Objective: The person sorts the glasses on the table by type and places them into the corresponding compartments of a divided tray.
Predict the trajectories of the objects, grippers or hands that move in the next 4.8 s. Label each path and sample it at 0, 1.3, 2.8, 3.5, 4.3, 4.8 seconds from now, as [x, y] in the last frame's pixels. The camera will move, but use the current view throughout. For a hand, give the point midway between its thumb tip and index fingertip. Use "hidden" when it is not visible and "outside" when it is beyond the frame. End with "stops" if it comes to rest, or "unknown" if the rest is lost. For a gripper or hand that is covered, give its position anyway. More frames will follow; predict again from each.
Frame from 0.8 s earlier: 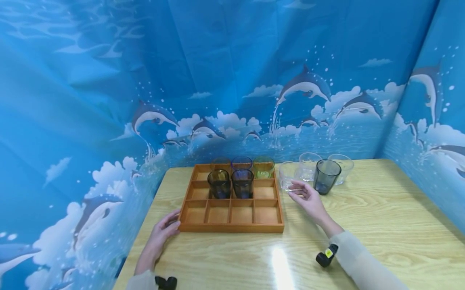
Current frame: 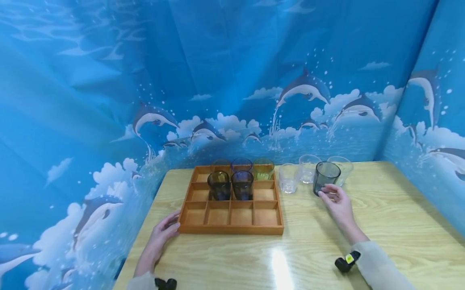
dark gray glass: [326, 178] [326, 179] [319, 180] [321, 185] [311, 186] [299, 183]
right hand: [323, 189] [334, 175] [321, 173] [323, 179] [312, 179] [299, 177]

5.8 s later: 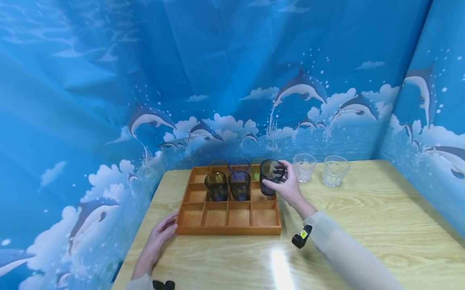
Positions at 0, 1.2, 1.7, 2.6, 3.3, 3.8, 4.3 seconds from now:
dark gray glass: [271, 177] [264, 184] stops
right hand: [271, 170] [264, 179] [266, 180] [281, 186] [293, 186] [297, 180] [292, 177]

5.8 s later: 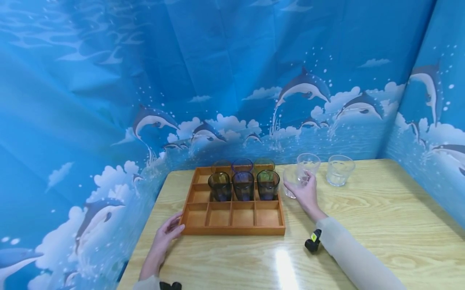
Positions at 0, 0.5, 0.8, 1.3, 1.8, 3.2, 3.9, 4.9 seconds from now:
clear glass: [293, 182] [295, 190] [295, 193] [295, 196] [296, 196] [262, 203] [234, 203] [218, 206]
right hand: [295, 176] [297, 184] [298, 188] [299, 190] [300, 190] [265, 200] [237, 197] [219, 200]

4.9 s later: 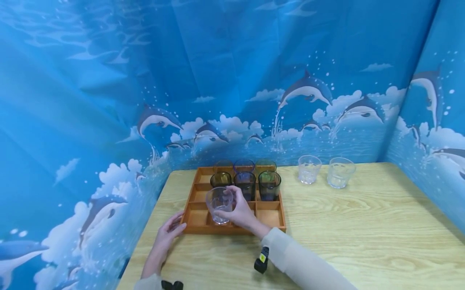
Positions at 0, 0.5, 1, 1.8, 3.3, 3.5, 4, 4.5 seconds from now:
right hand: [221, 199] [218, 200] [217, 203] [227, 201] [275, 205] [284, 203] [299, 193] [311, 179]

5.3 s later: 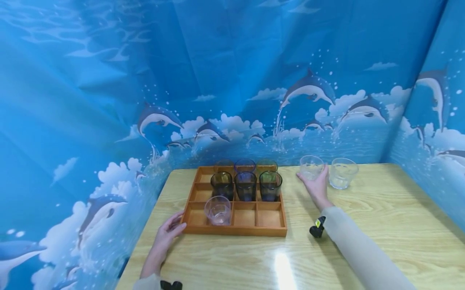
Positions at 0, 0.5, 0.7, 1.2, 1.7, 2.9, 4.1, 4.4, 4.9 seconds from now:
clear glass: [310, 169] [310, 169] [310, 169] [310, 169] [310, 173] [311, 185] [307, 194] [307, 195] [300, 198]
right hand: [313, 167] [313, 162] [313, 161] [312, 161] [312, 165] [314, 177] [311, 188] [309, 190] [303, 194]

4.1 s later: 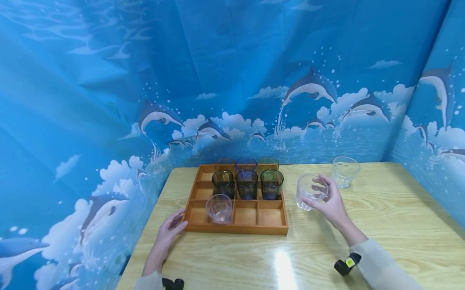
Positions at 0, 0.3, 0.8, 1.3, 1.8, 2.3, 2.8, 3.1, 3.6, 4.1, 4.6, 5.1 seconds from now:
clear glass: [309, 193] [308, 193] [301, 196] [292, 199] [278, 202] [261, 203] [250, 203] [246, 205] [246, 208] stops
right hand: [312, 187] [310, 189] [305, 192] [295, 196] [280, 198] [263, 199] [250, 199] [246, 202] [245, 205] [246, 207] [249, 206] [257, 209]

